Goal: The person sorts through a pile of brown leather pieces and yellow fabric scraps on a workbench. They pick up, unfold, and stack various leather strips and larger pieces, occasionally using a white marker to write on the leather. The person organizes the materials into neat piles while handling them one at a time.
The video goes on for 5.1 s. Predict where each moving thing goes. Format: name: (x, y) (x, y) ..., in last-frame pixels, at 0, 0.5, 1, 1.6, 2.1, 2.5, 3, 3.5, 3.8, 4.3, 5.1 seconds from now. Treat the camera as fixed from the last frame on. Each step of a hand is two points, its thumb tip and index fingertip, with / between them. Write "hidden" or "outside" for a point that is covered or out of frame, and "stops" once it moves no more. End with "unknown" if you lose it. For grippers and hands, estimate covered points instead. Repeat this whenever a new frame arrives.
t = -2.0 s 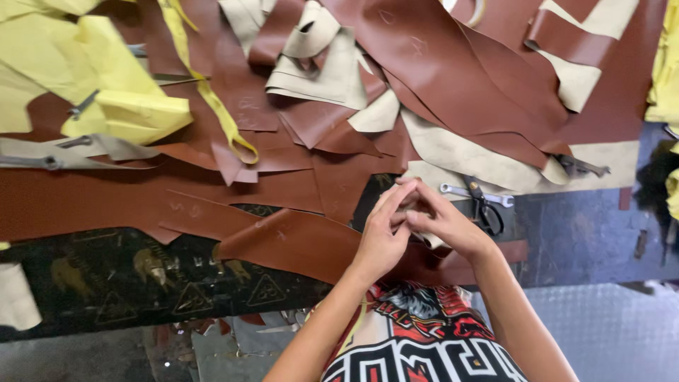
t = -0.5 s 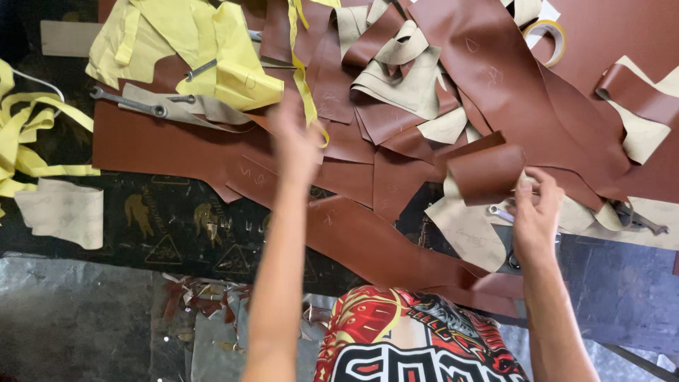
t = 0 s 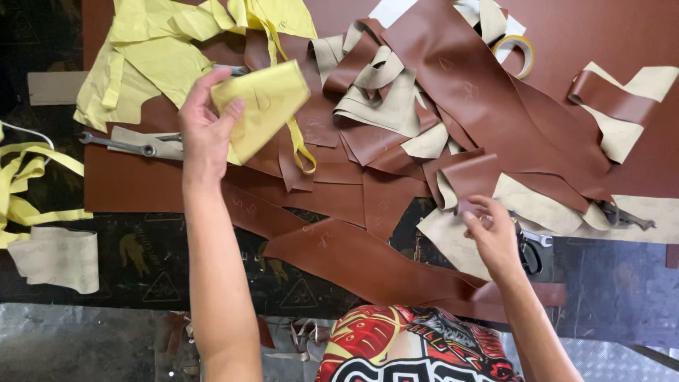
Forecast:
pointed yellow fabric pattern piece: (260, 106) (365, 216) (385, 201) (529, 132) (509, 115) stops
brown leather offcut strip: hidden hidden hidden hidden (359, 145) (320, 119) (390, 184) (485, 137) stops
tangled bunch of leather scraps: (377, 90) (377, 90) (377, 90) (377, 90) (377, 90) (377, 90) (377, 90) (377, 90) (376, 96) (409, 157) (399, 175)
left hand: (246, 104)/(228, 70) (328, 157)/(284, 92) (313, 175)/(296, 151) (345, 168)/(332, 146) (396, 166)/(396, 156) (317, 124)/(301, 113) (413, 227)/(410, 218) (311, 118)/(297, 98) (346, 120)/(345, 108) (458, 223)/(434, 222) (398, 261)/(401, 254)
right hand: (465, 217)/(470, 199) (387, 222)/(373, 195) (451, 195)/(446, 190) (570, 148)/(588, 122) (471, 193)/(480, 172) (448, 208)/(451, 191) (408, 213)/(402, 207) (576, 156)/(591, 130) (497, 213)/(498, 192) (464, 206)/(466, 191) (407, 207)/(386, 193)

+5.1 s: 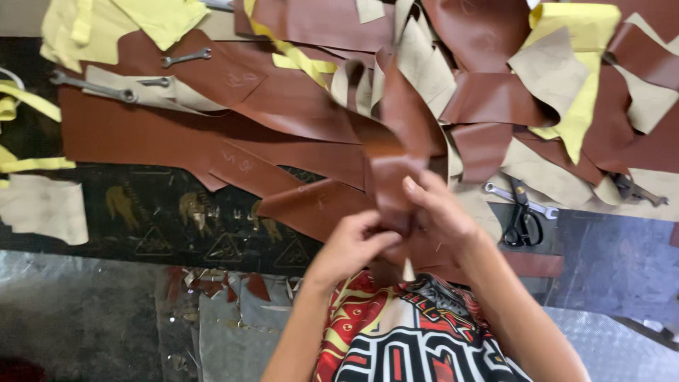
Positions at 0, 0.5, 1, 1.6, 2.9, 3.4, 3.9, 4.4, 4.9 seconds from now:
tangled bunch of leather scraps: (395, 149) (508, 111) (512, 99) stops
long curved brown leather piece: (324, 210) (324, 210) (324, 210) (324, 210) (344, 206) (305, 204) (283, 196) (275, 202) (275, 202)
long curved brown leather piece: (297, 111) (297, 111) (273, 161) (347, 217) (388, 222) (395, 229) (469, 218) (462, 242) (393, 223)
left hand: (395, 239)/(399, 231) (346, 183)/(334, 151) (333, 171)/(335, 164) (281, 173)/(259, 146) (283, 191)/(256, 171) (184, 196)/(154, 173) (268, 205)/(246, 177) (387, 293)/(404, 275) (278, 212)/(281, 193)
right hand: (404, 183)/(383, 168) (567, 110)/(569, 73) (430, 206)/(430, 170) (438, 245)/(438, 245) (444, 229)/(450, 220) (452, 228)/(455, 222) (529, 229)/(529, 223) (423, 301)/(419, 293) (436, 229)/(434, 219)

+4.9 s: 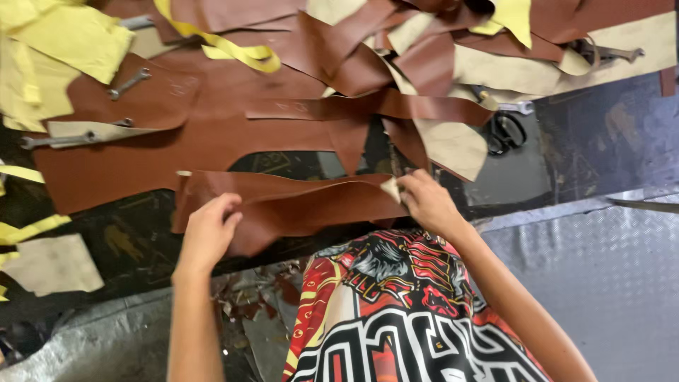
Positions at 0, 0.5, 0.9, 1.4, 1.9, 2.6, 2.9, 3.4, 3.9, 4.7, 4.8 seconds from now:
long curved brown leather piece: (313, 207) (311, 201) (284, 255) (284, 255) (284, 255) (284, 255) (284, 255) hidden hidden hidden hidden
wide brown leather strip with beige back: (454, 146) (455, 136) (613, 118) (458, 175) (383, 203) (259, 210) (289, 245) (265, 237) (280, 215) (314, 196) (314, 196)
long narrow brown leather strip: (371, 104) (371, 104) (371, 104) (371, 104) (371, 104) (371, 104) (371, 104) (371, 104) (371, 104) (392, 104) (391, 108)
left hand: (238, 220)/(236, 202) (268, 199)/(266, 182) (349, 190)/(347, 154) (407, 202)/(416, 169) (381, 209)/(374, 173) (263, 183)/(279, 168) (306, 199)/(308, 197) (188, 218)/(169, 210) (198, 226)/(179, 221) (311, 164)/(311, 150) (336, 165)/(331, 146)
right hand: (404, 190)/(401, 180) (463, 147)/(485, 134) (595, 124)/(647, 65) (517, 106)/(516, 65) (399, 165)/(398, 151) (404, 202)/(398, 199) (344, 189)/(331, 168) (443, 195)/(442, 193) (396, 198)/(387, 179) (411, 101)/(412, 80) (407, 111)/(401, 103)

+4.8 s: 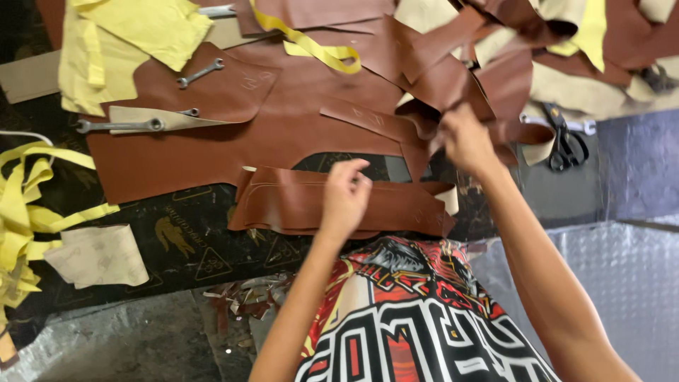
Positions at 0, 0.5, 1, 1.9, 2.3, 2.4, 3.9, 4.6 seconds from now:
long narrow brown leather strip: (430, 129) (386, 203) (409, 208) (388, 197) (337, 204) (335, 225) hidden hidden
broad brown leather panel: (313, 25) (313, 25) (313, 25) (313, 25) (313, 25) (313, 25) (265, 90) (238, 184)
left hand: (367, 178)/(364, 158) (331, 216)/(325, 211) (279, 237)/(295, 213) (259, 207)/(262, 182) (333, 210)/(340, 192) (359, 209)/(363, 192) (227, 114)/(220, 120) outside
right hand: (443, 134)/(438, 125) (446, 207)/(442, 201) (585, 171)/(583, 177) (576, 183)/(575, 182) (394, 212)/(382, 167) (371, 209)/(353, 187) (410, 166)/(409, 151) (326, 202)/(303, 179)

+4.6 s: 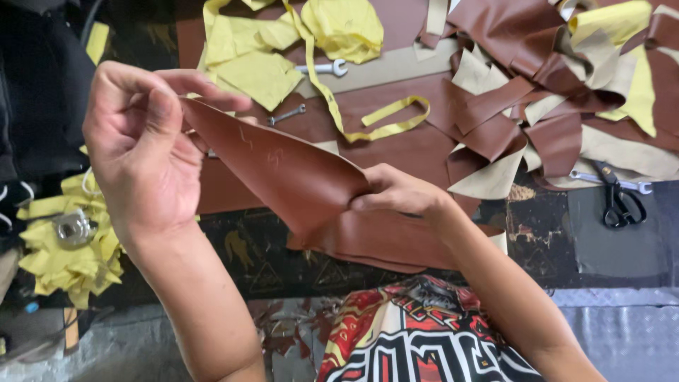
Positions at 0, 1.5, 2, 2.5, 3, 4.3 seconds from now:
long tapered yellow fabric piece: (257, 74) (257, 74) (257, 74) (257, 74) (222, 60) (289, 232)
broad brown leather panel: (292, 175) (361, 189) (350, 215) (368, 236) (375, 272) (375, 272)
left hand: (163, 83)/(164, 96) (358, 220)/(330, 188) (311, 215)/(287, 197) (301, 222)/(289, 207) (218, 87)/(199, 59) (245, 194)/(247, 175)
right hand: (350, 209)/(332, 191) (391, 230)/(401, 184) (414, 235)/(409, 224) (431, 264)/(428, 250) (434, 259)/(423, 241) (365, 244)/(368, 237)

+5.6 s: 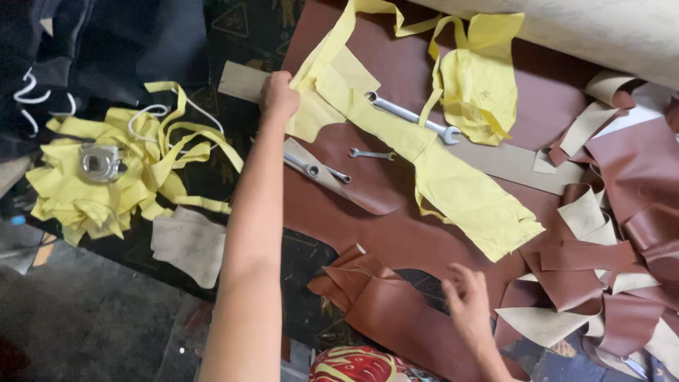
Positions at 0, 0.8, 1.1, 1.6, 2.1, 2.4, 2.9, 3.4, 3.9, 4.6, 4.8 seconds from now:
long tapered yellow fabric piece: (456, 191) (456, 191) (456, 191) (444, 222) (545, 200) (586, 227) stops
wide pale yellow fabric piece with strap: (324, 90) (359, 77) (410, 76) (446, 98) (501, 103) (503, 134) stops
crumpled yellow fabric with long strap: (480, 83) (480, 83) (480, 83) (511, 102) (582, 134) stops
tangled bunch of leather scraps: (626, 249) (626, 249) (626, 249) (626, 249) (626, 249) (626, 249) (626, 249) (626, 249) (626, 249) (624, 296) (606, 282)
left hand: (293, 88)/(291, 84) (355, 93)/(327, 76) (383, 128)/(365, 88) (427, 148)/(421, 134) (443, 146)/(469, 104) (409, 195)/(416, 157) (593, 338)/(625, 284) (497, 135)/(488, 119) (521, 271)/(527, 248) (575, 274)/(566, 268) (531, 279)/(535, 264)
right hand: (446, 284)/(450, 267) (447, 265)/(452, 251) (487, 216)/(536, 182) (508, 152)/(508, 141) outside outside outside (568, 359)/(573, 346) outside/(510, 376) outside/(570, 373) (573, 325)/(623, 316)

